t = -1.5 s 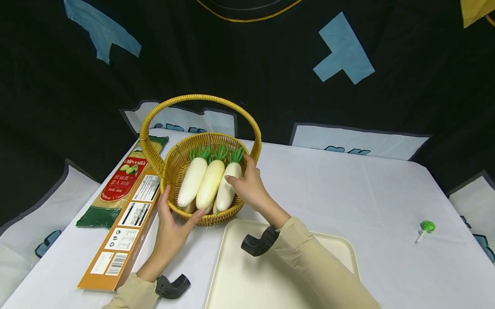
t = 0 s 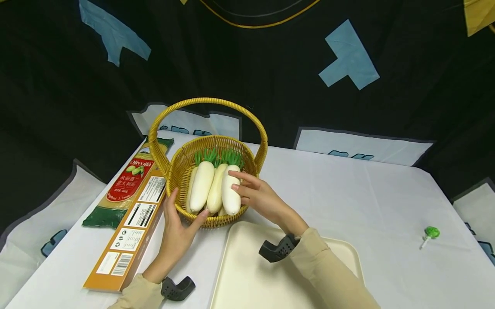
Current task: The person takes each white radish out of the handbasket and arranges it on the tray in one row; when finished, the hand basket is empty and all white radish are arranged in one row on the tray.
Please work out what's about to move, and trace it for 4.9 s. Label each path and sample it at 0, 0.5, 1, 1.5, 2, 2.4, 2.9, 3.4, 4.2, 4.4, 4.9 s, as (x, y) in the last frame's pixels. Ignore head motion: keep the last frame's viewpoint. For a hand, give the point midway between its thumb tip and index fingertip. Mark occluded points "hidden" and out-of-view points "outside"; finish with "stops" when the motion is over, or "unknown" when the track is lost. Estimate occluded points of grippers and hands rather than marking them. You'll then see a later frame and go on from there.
white radish with green top: (231, 188) (236, 210) (245, 270) (238, 278) (228, 281) stops
right hand: (226, 179) (231, 201) (235, 271) (226, 281) (227, 279) (232, 274) (242, 216) (228, 178) (219, 175) (216, 174) (207, 173)

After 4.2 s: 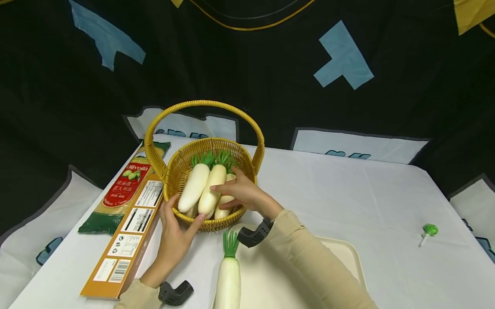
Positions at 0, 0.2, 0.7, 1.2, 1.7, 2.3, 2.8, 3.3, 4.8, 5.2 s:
pale yellow radish with green top: (213, 190) (211, 188) (210, 189) (212, 190) (213, 188) (223, 199) (263, 266) (257, 283) (252, 284) (253, 285)
right hand: (217, 177) (213, 177) (205, 176) (202, 181) (205, 179) (221, 189) (256, 261) (249, 290) (248, 266) (241, 233)

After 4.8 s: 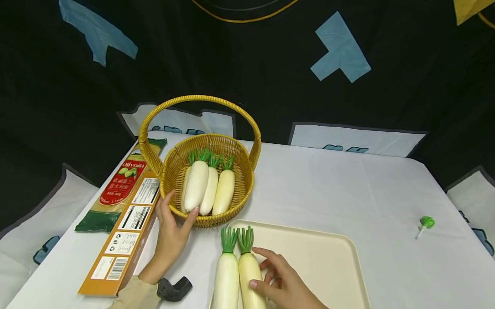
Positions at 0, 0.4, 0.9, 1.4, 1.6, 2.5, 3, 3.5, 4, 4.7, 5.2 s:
right hand: (246, 262) (238, 229) (227, 182) (209, 167) (204, 164) (196, 168) (198, 172) (193, 172) (193, 174) (202, 167) (199, 164)

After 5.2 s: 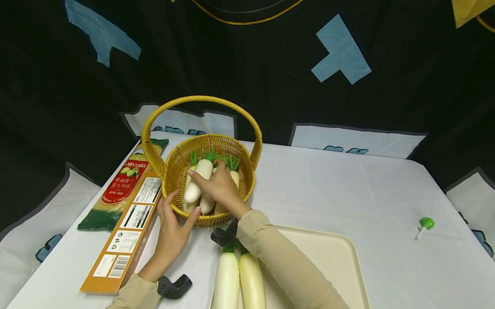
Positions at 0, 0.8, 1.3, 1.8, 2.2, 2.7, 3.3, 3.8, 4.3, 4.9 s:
white radish with green top: (198, 180) (200, 178) (203, 177) (207, 175) (216, 180) (251, 230) (279, 273) (278, 278) stops
right hand: (201, 164) (197, 168) (195, 166) (200, 164) (210, 170) (243, 223) (268, 273) (266, 281) (262, 282) (282, 251)

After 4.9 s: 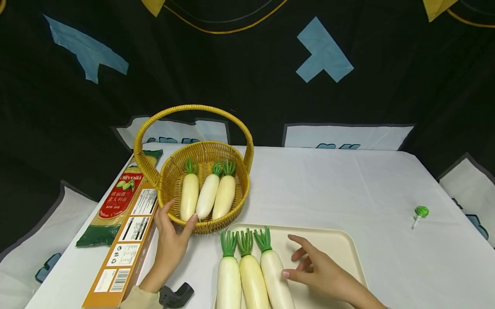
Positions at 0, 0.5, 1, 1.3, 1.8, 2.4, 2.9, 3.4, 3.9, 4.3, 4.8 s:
pale yellow radish with green top: (224, 197) (224, 197) (224, 197) (224, 197) (223, 199) (220, 197) (219, 196) (217, 196) (214, 192) (213, 189) (224, 174)
right hand: (279, 251) (265, 200) (227, 172) (215, 165) (210, 174) (216, 173) (208, 177) (205, 180) (204, 180) (204, 175) (221, 160)

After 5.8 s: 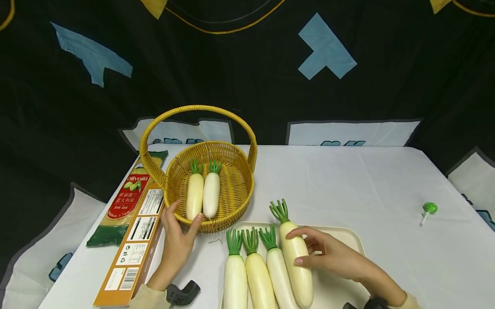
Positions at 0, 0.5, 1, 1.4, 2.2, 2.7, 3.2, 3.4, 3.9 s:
pale yellow radish with green top: (297, 262) (305, 275) (304, 277) (305, 276) (309, 287) stops
right hand: (285, 248) (295, 272) (293, 272) (291, 270) (281, 222) (234, 194) (214, 171) (214, 170) (215, 175)

